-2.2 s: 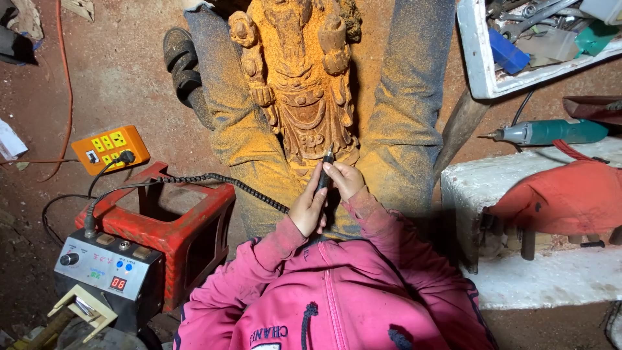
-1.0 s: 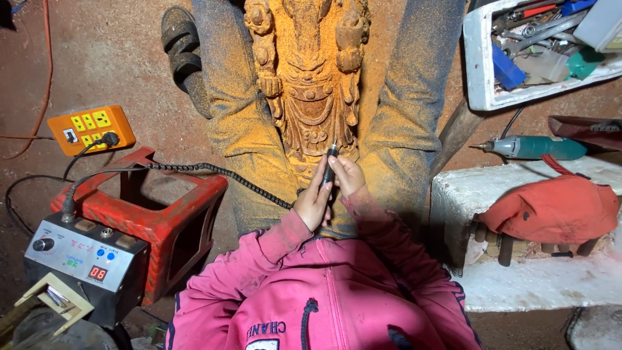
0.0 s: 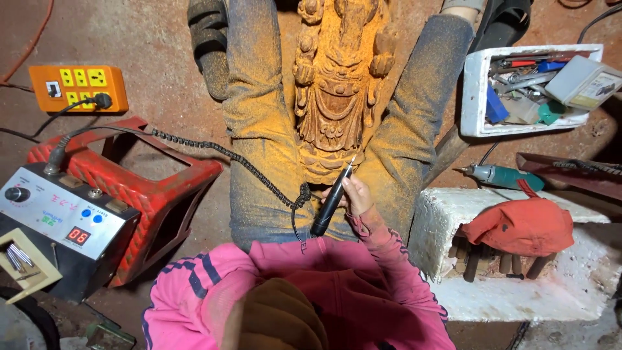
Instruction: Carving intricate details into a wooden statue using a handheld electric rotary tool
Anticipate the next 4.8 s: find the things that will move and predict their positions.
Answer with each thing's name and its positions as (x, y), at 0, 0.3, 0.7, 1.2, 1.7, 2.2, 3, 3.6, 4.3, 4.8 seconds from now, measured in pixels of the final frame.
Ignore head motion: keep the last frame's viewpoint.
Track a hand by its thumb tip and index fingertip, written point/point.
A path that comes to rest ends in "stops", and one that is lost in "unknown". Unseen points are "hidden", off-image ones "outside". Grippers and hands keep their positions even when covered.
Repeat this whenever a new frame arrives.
black rotary carving handpiece: (331, 199) (332, 200) (331, 200) (332, 201) (332, 203) (330, 206) (338, 213) stops
left hand: (314, 303)/(321, 297) (332, 327)/(338, 326) (326, 346)/(328, 344) outside (316, 341)/outside (300, 323)/(313, 344) (354, 192)/(357, 183) (368, 182)/(371, 173) (366, 183)/(369, 175) (377, 186)/(377, 180)
right hand: (346, 177)/(338, 180) (345, 178)/(337, 181) (345, 178)/(337, 182) (345, 180)/(337, 182) (346, 178)/(337, 182) (342, 183)/(334, 187) (341, 203)/(336, 205) (329, 207)/(331, 209) (331, 209)/(331, 207) (334, 208)/(333, 206)

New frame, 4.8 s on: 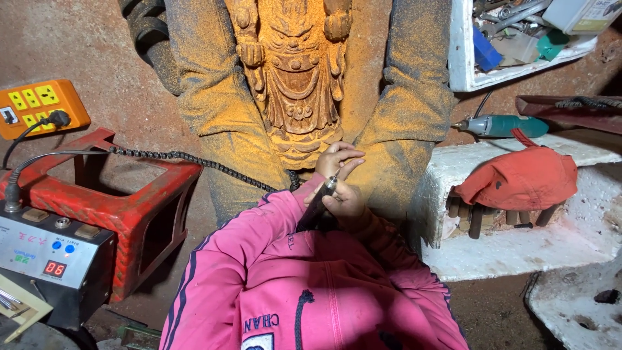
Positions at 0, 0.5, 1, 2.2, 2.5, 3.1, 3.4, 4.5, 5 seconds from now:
black rotary carving handpiece: (317, 202) (320, 202) (329, 195) (324, 159) (315, 159) (317, 159) (318, 159) (330, 161) (337, 160)
left hand: (362, 160)/(361, 153) (331, 151)/(333, 150) (312, 145)/(319, 149) (327, 176)/(311, 150) (325, 180)/(312, 139) (334, 176)/(318, 138) (334, 175)/(318, 137) (346, 183)/(330, 142) (352, 181)/(335, 139)
right hand: (312, 199)/(312, 197) (311, 198)/(312, 195) (343, 178)/(331, 177) (328, 144)/(326, 150) (309, 144)/(320, 156) (313, 142)/(326, 155) (315, 142)/(327, 155) (325, 143)/(336, 157) (333, 135)/(334, 152)

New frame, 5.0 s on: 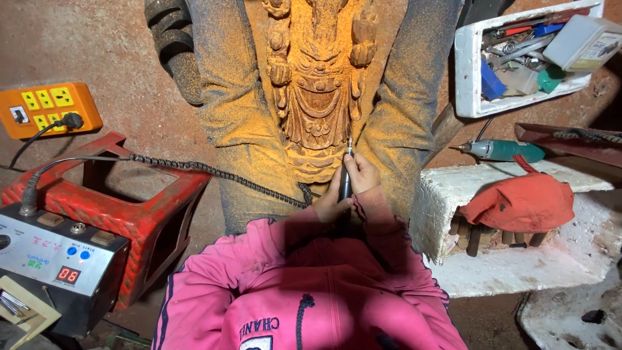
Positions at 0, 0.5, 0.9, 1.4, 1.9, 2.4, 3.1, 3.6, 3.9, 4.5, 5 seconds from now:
black rotary carving handpiece: (346, 180) (345, 181) (345, 180) (346, 180) (348, 181) (347, 180) (350, 180) (349, 178) (348, 179) (347, 179) (363, 187)
left hand: (360, 200)/(345, 159) (349, 196)/(337, 162) (353, 195)/(339, 160) (356, 194)/(340, 159) (360, 192)/(344, 158) (360, 192)/(342, 159) (365, 189)/(344, 157) (363, 187)/(341, 153) (361, 190)/(341, 156) (362, 192)/(343, 156) (383, 195)/(369, 184)
right hand: (344, 156)/(344, 171) (342, 157)/(350, 169) (343, 155)/(352, 167) (342, 155)/(350, 166) (343, 153)/(353, 165) (343, 153)/(352, 165) (345, 150)/(352, 162) (343, 149)/(350, 161) (344, 150)/(351, 162) (344, 152)/(352, 164) (345, 158)/(356, 167)

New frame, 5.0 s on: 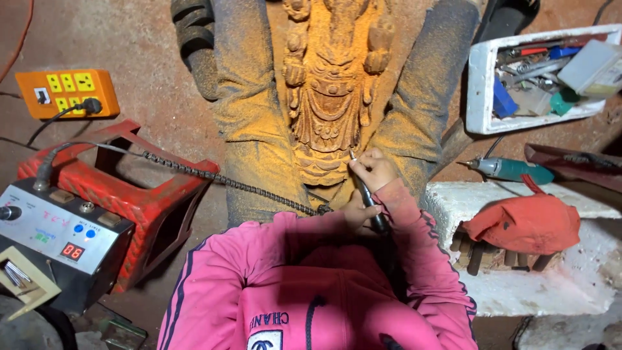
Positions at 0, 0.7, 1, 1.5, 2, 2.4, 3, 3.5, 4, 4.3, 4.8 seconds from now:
black rotary carving handpiece: (366, 194) (369, 191) (369, 192) (370, 193) (364, 192) (360, 192) (359, 191) (356, 186) (349, 173) (318, 153) (311, 126)
left hand: (386, 204)/(373, 192) (385, 202)/(373, 191) (383, 202)/(372, 193) (384, 202)/(373, 192) (376, 203)/(367, 186) (371, 206)/(363, 190) (368, 202)/(359, 187) (364, 195)/(356, 184) (353, 188)/(351, 182) (322, 167)/(320, 152) (309, 138)/(313, 103)
right hand: (350, 164)/(361, 173) (349, 161)/(364, 172) (349, 162)/(364, 172) (350, 162)/(365, 172) (353, 159)/(367, 171) (351, 158)/(365, 171) (351, 158)/(364, 173) (348, 152)/(359, 166) (354, 145)/(360, 161) (335, 134)/(333, 142) (326, 107)/(317, 117)

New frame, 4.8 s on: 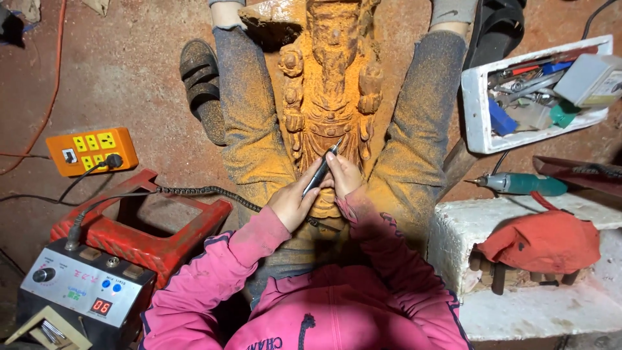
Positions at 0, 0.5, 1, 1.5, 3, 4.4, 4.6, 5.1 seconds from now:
black rotary carving handpiece: (318, 176) (318, 173) (312, 175) (339, 195) (355, 190) (364, 190) (365, 190) (365, 198)
left hand: (317, 191)/(319, 158) (319, 187)/(323, 154) (310, 188)/(312, 158) (345, 201)/(343, 191) (365, 194)/(361, 184) (377, 192)/(365, 181) (378, 195)/(367, 183) (375, 206)/(365, 192)
right hand: (330, 155)/(322, 164) (334, 152)/(324, 161) (327, 154)/(320, 164) (328, 167)/(334, 174) (322, 160)/(345, 170) (324, 163)/(349, 170) (322, 167)/(348, 172) (330, 170)/(354, 181)

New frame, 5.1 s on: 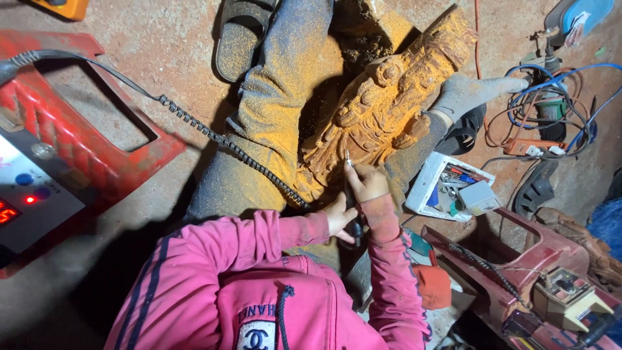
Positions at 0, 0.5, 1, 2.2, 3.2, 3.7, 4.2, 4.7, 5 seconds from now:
black rotary carving handpiece: (352, 202) (317, 218) (296, 221) (315, 215) (322, 211) (320, 211) (322, 207) stops
left hand: (355, 212)/(340, 196) (317, 234)/(311, 219) (297, 237)/(291, 227) (321, 227)/(312, 223) (326, 223)/(321, 216) (322, 222)/(318, 218) (324, 218)/(320, 211) stops
right hand: (345, 166)/(355, 184) (338, 204)/(331, 208) (311, 206)/(303, 215) (317, 186)/(316, 197) (323, 178)/(327, 195) (322, 178)/(324, 192) (326, 175)/(327, 189) stops

